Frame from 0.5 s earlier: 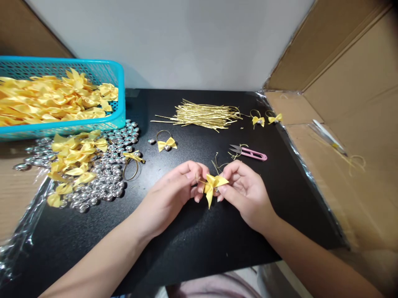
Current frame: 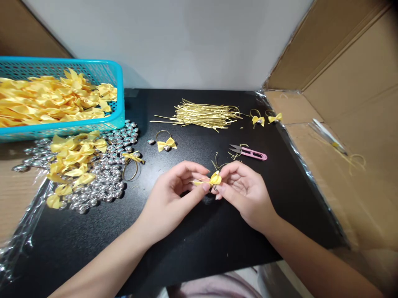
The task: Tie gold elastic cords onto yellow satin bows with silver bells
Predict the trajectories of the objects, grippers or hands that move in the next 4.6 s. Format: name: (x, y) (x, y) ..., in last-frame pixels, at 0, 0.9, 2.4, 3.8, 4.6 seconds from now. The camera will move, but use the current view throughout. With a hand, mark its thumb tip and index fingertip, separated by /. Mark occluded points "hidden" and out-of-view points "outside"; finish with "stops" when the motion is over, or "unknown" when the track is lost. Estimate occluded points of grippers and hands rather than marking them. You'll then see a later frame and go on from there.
small silver bell: (215, 190) (214, 180) (211, 179) (208, 176) (205, 173)
left hand: (210, 184)/(208, 178) (198, 172)/(197, 167) (208, 185)/(208, 186) (204, 185)/(205, 187) (200, 179)/(199, 181)
right hand: (214, 188)/(221, 182) (215, 182)/(211, 182) (215, 183)/(215, 191) (212, 179)/(214, 185) (221, 182)/(220, 177)

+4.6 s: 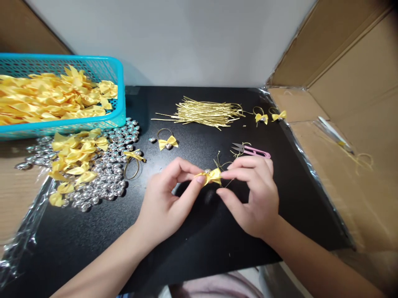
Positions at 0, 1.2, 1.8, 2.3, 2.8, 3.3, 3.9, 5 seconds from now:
yellow satin bow: (212, 176) (221, 191) (199, 165) (208, 174) (211, 181) (175, 153) (202, 172) hidden
gold elastic cord: hidden (227, 175) (214, 162) (208, 185) hidden hidden hidden (254, 139)
knotted gold elastic cord: (221, 163) (221, 163) (221, 163) (221, 163) (221, 163) (221, 163) (221, 163) (226, 180)
left hand: (202, 178)/(200, 180) (206, 194)/(212, 206) (188, 171)/(188, 171) (205, 174)/(193, 178) (209, 185)/(196, 186) (177, 154)/(160, 167) (196, 172)/(191, 176) (230, 189)/(226, 181)
right hand: (223, 182)/(222, 177) (239, 161)/(234, 160) (223, 168)/(219, 166) (203, 186)/(204, 162) (197, 191)/(210, 200) (188, 219)/(198, 226) (239, 164)/(241, 168) (233, 182)/(235, 183)

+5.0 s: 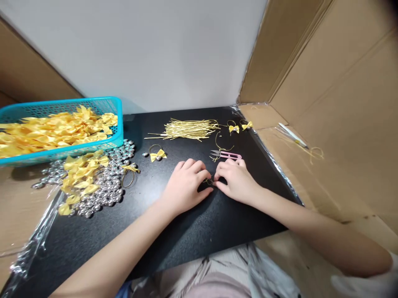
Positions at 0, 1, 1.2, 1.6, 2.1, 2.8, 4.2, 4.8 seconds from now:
knotted gold elastic cord: (210, 182) (209, 177) (211, 176) (213, 170) (217, 167) (220, 163) (224, 173) (223, 170)
left hand: (211, 187)/(208, 181) (206, 181)/(207, 177) (207, 181)/(208, 182) (200, 170)/(200, 171) (224, 161)/(224, 175) (208, 181)/(207, 191) (227, 154)/(224, 162) (218, 150)/(218, 156)
right hand: (215, 183)/(217, 184) (212, 172)/(216, 173) (213, 171)/(217, 171) (241, 148)/(241, 150) (235, 144)/(231, 142) (256, 123)/(238, 122) (229, 142)/(216, 145) (233, 150)/(224, 149)

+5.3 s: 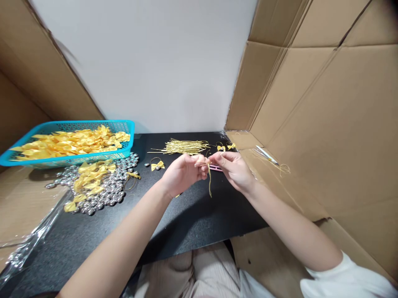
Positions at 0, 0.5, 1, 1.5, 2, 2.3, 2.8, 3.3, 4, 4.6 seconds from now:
knotted gold elastic cord: (209, 174) (206, 171) (209, 174) (211, 162) (209, 167) (207, 168) (201, 184) (206, 178) (209, 175) (203, 175)
left hand: (198, 161)/(195, 167) (199, 154)/(197, 160) (206, 152)/(205, 161) (205, 155)/(198, 166) (199, 154)/(187, 167) (190, 151)/(182, 170) (212, 174)/(199, 184) (208, 165)/(194, 178) (194, 154)/(184, 173) (215, 173)/(212, 177)
right hand: (216, 156)/(210, 160) (218, 154)/(212, 157) (217, 153)/(213, 154) (221, 149)/(218, 150) (218, 155)/(215, 155) (215, 156)/(210, 157) (214, 163)/(211, 165) (220, 159)/(214, 160) (221, 157)/(216, 158) (205, 161)/(201, 166)

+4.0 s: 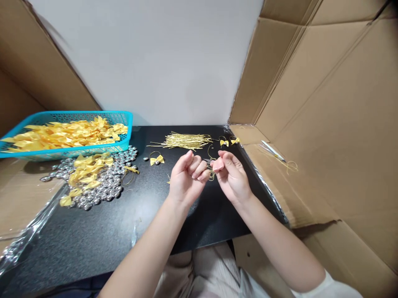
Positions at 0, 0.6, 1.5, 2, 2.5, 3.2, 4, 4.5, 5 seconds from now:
pink thread snips: hidden hidden (215, 159) (213, 170) (214, 170) (215, 162) (218, 162) stops
knotted gold elastic cord: (211, 172) (204, 172) (196, 172) (195, 174) (195, 174) (193, 181) (204, 174) (207, 162) (207, 162)
left hand: (195, 148)/(184, 170) (217, 170)/(214, 174) (198, 155)/(200, 159) (203, 159)/(205, 161) (205, 160)/(205, 162) (203, 159)/(204, 163) (223, 162)/(218, 166) (211, 149)/(212, 147) (173, 190)/(180, 180)
right hand: (225, 153)/(219, 153) (207, 157)/(202, 161) (214, 161)/(217, 165) (208, 170)/(217, 178) (208, 170)/(217, 177) (215, 164)/(217, 164) (218, 156)/(213, 161) (240, 143)/(236, 146) (199, 178)/(199, 179)

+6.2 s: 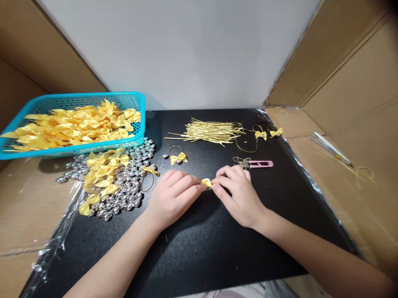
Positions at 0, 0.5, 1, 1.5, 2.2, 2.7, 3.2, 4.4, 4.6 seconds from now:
yellow satin bow: (207, 183) (217, 189) (217, 189) (213, 189) (218, 191) (217, 186) (219, 188) (208, 191) (209, 191)
left hand: (201, 188)/(205, 190) (213, 186)/(208, 194) (214, 186)/(208, 194) (210, 183)/(204, 195) (216, 193)/(217, 201) (216, 195)/(220, 199) (218, 195)/(219, 202) (205, 191)/(209, 184) (204, 190)/(212, 188)
right hand: (212, 184)/(210, 189) (214, 191)/(215, 190) (208, 195)/(214, 202) (211, 193)/(216, 196) (228, 192)/(227, 191) (223, 187)/(224, 194) (224, 189)/(226, 200) (254, 152)/(250, 151) (253, 150)/(250, 151)

